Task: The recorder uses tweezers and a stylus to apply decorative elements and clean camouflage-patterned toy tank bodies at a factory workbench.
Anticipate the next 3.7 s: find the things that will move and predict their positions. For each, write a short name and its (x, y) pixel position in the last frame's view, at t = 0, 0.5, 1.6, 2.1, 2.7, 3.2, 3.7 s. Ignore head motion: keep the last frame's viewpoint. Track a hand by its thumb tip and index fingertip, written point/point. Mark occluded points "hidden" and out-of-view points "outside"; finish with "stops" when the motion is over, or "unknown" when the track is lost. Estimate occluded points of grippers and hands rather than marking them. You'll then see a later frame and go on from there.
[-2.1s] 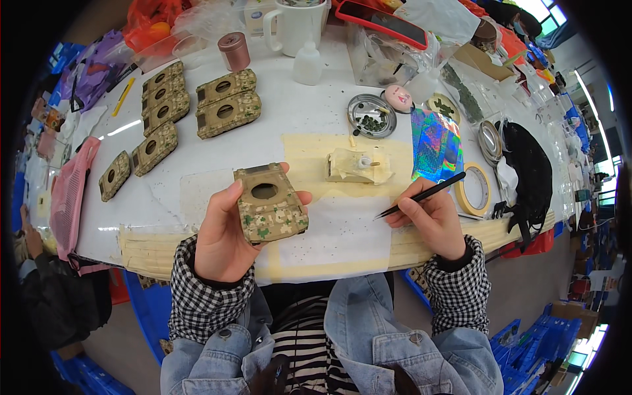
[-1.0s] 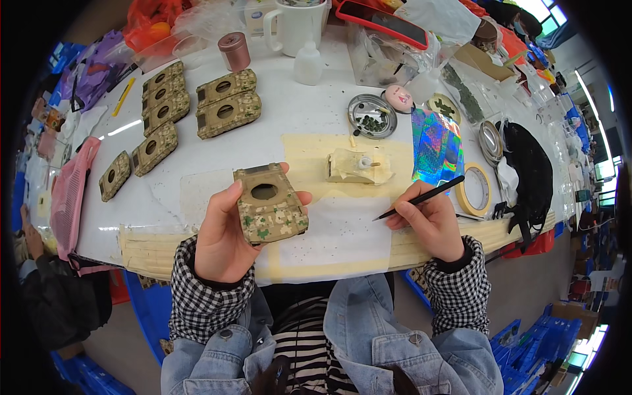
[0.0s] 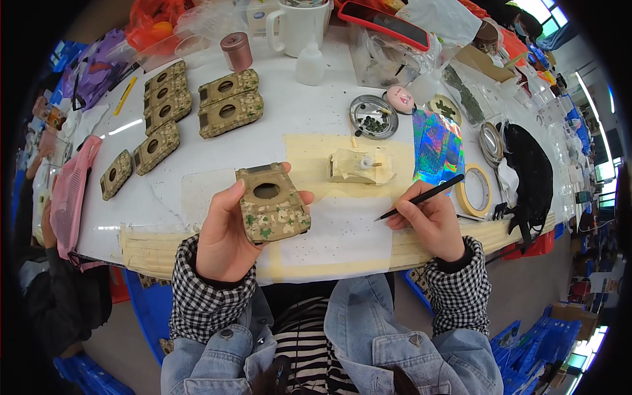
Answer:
camouflage toy tank body: (273, 202) (273, 202) (296, 186) (300, 193) stops
black tweezers: (420, 198) (420, 198) (440, 152) (401, 175) (398, 176) stops
left hand: (236, 179)/(285, 167) (236, 178)/(283, 164) (259, 163)/(311, 163) (264, 170)/(311, 169) (266, 172)/(312, 170) unknown
right hand: (401, 204)/(401, 207) (401, 203)/(401, 207) (397, 157)/(391, 157) (352, 189)/(350, 185) (346, 192)/(347, 190) stops

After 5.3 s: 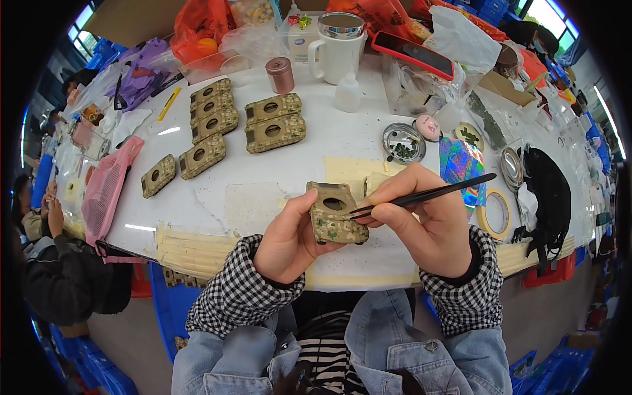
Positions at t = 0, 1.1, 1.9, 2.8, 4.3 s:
black tweezers: (422, 196) (422, 196) (465, 196) (452, 221) (428, 204)
right hand: (376, 208)/(377, 203) (375, 208)/(378, 204) (440, 194)/(438, 183) (422, 195)/(430, 185) (412, 180)/(420, 173)

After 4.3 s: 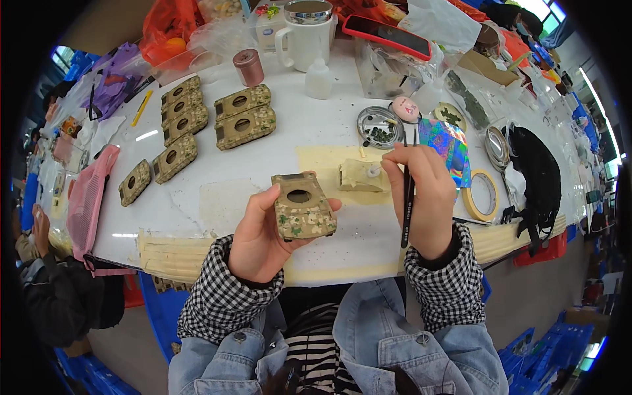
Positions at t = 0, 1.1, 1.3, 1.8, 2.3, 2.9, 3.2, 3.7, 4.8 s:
camouflage toy tank body: (302, 205) (302, 207) (302, 208) (302, 208) (302, 208) (302, 207) (301, 221) (300, 234) hidden
black tweezers: (408, 190) (409, 240) (408, 234) (406, 233) (408, 233) (427, 236) (424, 239) (424, 217) (414, 189)
right hand: (390, 165)/(397, 157) (381, 243)/(380, 235) (380, 238)/(379, 234) (379, 237)/(378, 234) (381, 236)/(379, 234) (395, 239)/(396, 222) (383, 241)/(389, 218) (384, 221)/(382, 208) (403, 183)/(383, 196)

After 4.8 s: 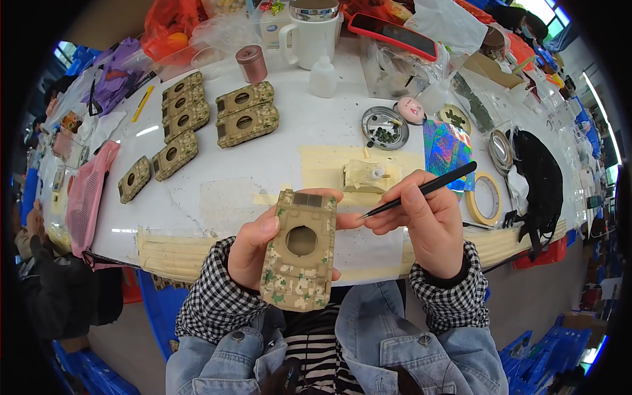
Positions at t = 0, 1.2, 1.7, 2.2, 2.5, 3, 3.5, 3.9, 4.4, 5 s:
camouflage toy tank body: hidden (306, 249) (305, 249) (305, 248) (305, 248) (312, 227) (314, 224) hidden hidden hidden
black tweezers: (419, 192) (423, 192) (421, 191) (420, 191) (421, 191) (431, 258) (417, 263) (417, 264) (416, 264) (414, 271)
right hand: (408, 185)/(387, 198) (406, 189)/(389, 195) (405, 190)/(388, 196) (404, 189)/(387, 197) (405, 188)/(388, 195) (383, 279)/(382, 232) (368, 282)/(361, 240) (361, 277)/(360, 240) (359, 277)/(360, 242) unknown

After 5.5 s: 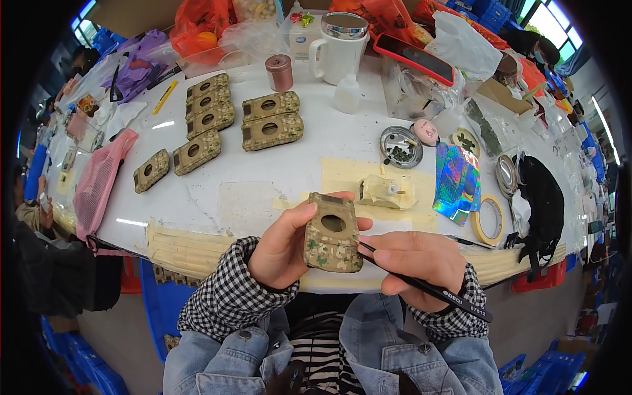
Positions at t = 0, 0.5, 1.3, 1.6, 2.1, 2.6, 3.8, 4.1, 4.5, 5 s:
camouflage toy tank body: hidden (328, 227) (317, 225) (317, 227) (318, 227) (315, 224) (295, 192) (294, 192) (293, 195) (298, 199)
black tweezers: (424, 283) (456, 223) (436, 234) (401, 225) (400, 224) (442, 213) (394, 250) (389, 250) (386, 245) (385, 245)
small wooden stylus: (399, 194) (399, 194) (400, 223) (362, 224) (360, 223) (409, 200) (401, 190) stops
right hand: (380, 297)/(379, 256) (432, 206)/(434, 196) (401, 219)/(404, 207) (365, 221)/(365, 215) (364, 218)/(363, 215) (414, 196)/(409, 191) (367, 252)/(366, 237) (362, 251)/(360, 238) stops

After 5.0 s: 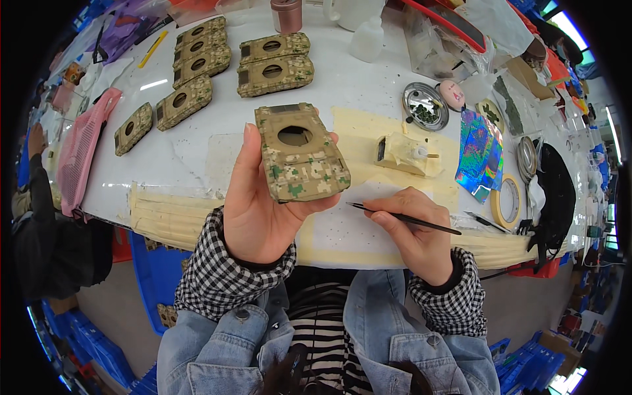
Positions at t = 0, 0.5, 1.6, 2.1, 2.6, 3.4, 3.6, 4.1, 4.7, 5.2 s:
camouflage toy tank body: (305, 156) (311, 160) (330, 204) (335, 208) (335, 209) (335, 212) (336, 213) (336, 214) (335, 208) (329, 182)
black tweezers: (405, 218) (430, 209) (479, 209) (475, 207) (472, 207) (475, 194) (473, 180) (471, 176) (476, 177) (477, 213)
right hand: (374, 219)/(372, 203) (400, 207)/(395, 193) (444, 202)/(436, 176) (435, 198)/(426, 169) (430, 198)/(422, 167) (444, 186)/(428, 167) (460, 169)/(430, 165) (461, 167)/(428, 165) (467, 168)/(432, 165) (433, 220)/(414, 203)

